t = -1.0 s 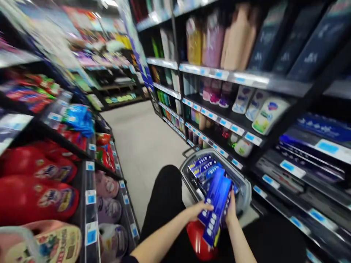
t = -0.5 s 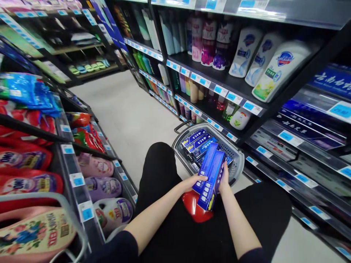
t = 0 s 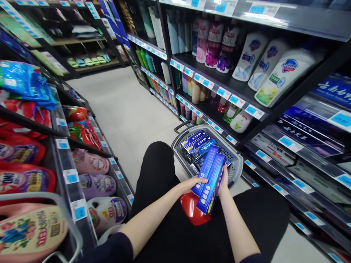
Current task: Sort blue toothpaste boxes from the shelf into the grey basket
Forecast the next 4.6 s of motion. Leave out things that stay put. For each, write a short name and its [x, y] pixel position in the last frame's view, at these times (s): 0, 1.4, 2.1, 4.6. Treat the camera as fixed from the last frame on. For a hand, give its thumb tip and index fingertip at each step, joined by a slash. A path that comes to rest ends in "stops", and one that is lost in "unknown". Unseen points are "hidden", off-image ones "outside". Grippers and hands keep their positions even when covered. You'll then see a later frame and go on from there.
pair of blue toothpaste boxes: [210, 180] [210, 181] [210, 180] [198, 166]
left hand: [208, 182]/[211, 181] [209, 182]/[211, 182] [210, 181]/[211, 182] [190, 171]/[201, 176]
right hand: [223, 163]/[210, 165] [223, 165]/[210, 166] [223, 165]/[210, 165] [208, 151]/[206, 152]

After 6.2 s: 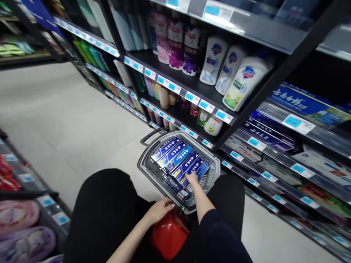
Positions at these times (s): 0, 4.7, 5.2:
left hand: [174, 204]/[175, 202] [173, 215]/[173, 213] [172, 217]/[174, 215]

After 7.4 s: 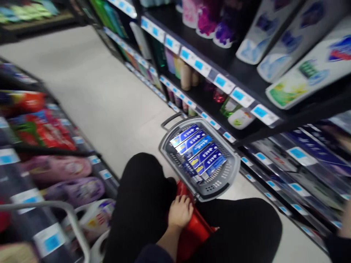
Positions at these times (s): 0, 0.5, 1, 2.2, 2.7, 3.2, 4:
dark blue toothpaste box: hidden hidden [268, 160] [203, 182] [200, 179] [193, 175] [193, 175]

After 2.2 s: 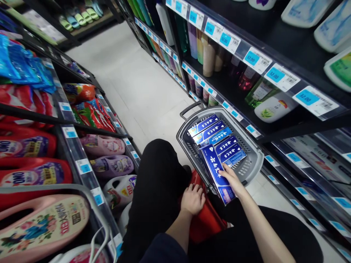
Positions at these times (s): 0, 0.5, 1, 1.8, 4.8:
dark blue toothpaste box: [218, 174] [216, 170] [208, 165] [208, 165] hidden
right hand: [219, 171]/[217, 167] [220, 172]/[219, 164] [210, 173]/[211, 166] [212, 176]/[216, 171] [190, 146]/[189, 150]

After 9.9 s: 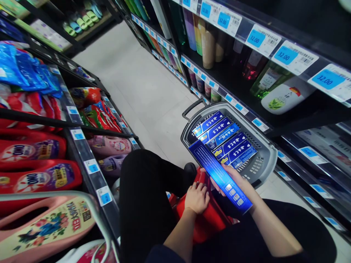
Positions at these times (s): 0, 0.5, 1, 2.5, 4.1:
shiny blue toothpaste box: hidden hidden [231, 154] [214, 155] hidden

